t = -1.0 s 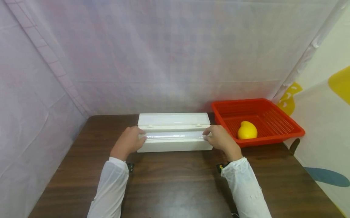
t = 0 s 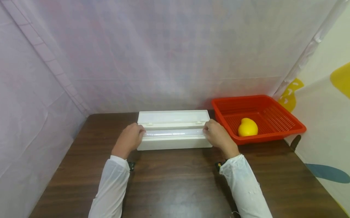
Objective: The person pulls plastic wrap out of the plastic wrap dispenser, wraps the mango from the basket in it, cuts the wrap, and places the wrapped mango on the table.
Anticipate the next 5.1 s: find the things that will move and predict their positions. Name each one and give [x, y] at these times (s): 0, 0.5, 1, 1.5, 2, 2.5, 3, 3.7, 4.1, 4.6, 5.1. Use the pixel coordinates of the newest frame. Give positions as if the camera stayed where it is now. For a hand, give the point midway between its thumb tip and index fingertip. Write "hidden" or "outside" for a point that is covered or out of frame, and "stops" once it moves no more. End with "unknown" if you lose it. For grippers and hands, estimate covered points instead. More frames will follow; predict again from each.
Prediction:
clear plastic wrap sheet: [175, 133] [175, 132] [174, 130] [174, 131] [174, 130] [174, 130] [174, 128] [174, 128] stops
left hand: [144, 132] [143, 130] [142, 128] [144, 129] [143, 126] [142, 125] [141, 123] [140, 121] [139, 121] [139, 119] [139, 117]
right hand: [202, 131] [202, 128] [203, 125] [201, 126] [202, 124] [203, 122] [204, 119] [205, 118] [205, 116] stops

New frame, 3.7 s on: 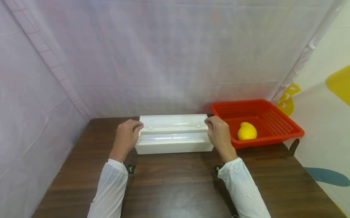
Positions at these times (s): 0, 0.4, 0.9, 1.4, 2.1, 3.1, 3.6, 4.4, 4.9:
left hand: [141, 125] [140, 124] [140, 123] [140, 121] [139, 120] [137, 119] [136, 118] [134, 118] [133, 117]
right hand: [204, 121] [205, 120] [205, 119] [206, 118] [207, 117] [208, 115] [209, 115] [212, 114] [213, 114]

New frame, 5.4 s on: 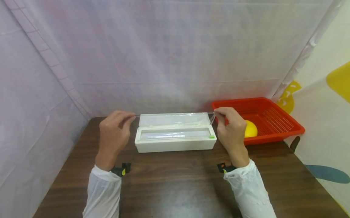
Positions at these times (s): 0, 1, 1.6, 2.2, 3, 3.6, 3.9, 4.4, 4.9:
clear plastic wrap sheet: [175, 124] [175, 123] [175, 123] [176, 123] [176, 124] [175, 129] [176, 137] [180, 155] [178, 167]
left hand: [132, 115] [130, 115] [129, 114] [127, 115] [124, 117] [123, 129] [123, 141] [134, 174] [143, 198]
right hand: [214, 111] [217, 110] [219, 110] [221, 109] [224, 111] [225, 117] [227, 133] [227, 165] [216, 187]

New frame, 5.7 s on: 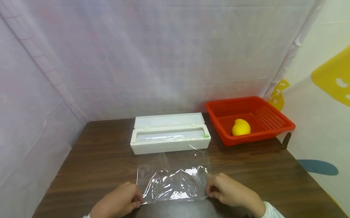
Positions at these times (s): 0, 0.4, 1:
left hand: [139, 204] [140, 206] [145, 183]
right hand: [207, 195] [206, 196] [209, 179]

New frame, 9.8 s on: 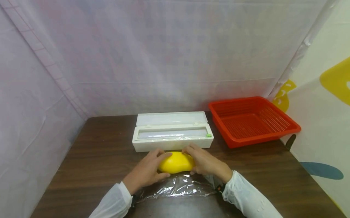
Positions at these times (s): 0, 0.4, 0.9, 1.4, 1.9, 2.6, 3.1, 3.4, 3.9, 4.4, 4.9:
clear plastic wrap sheet: [175, 179] [175, 179] [175, 179] [175, 179] [176, 178] [173, 177] [170, 177] [170, 177] [170, 177] [168, 177] [165, 176]
left hand: [170, 163] [171, 162] [172, 164] [172, 164] [172, 164] [172, 164] [172, 165] [172, 165] [172, 165] [165, 161] [144, 196]
right hand: [184, 163] [184, 163] [200, 169] [215, 190] [212, 189] [200, 163] [185, 154] [182, 155] [181, 156] [180, 158] [180, 159]

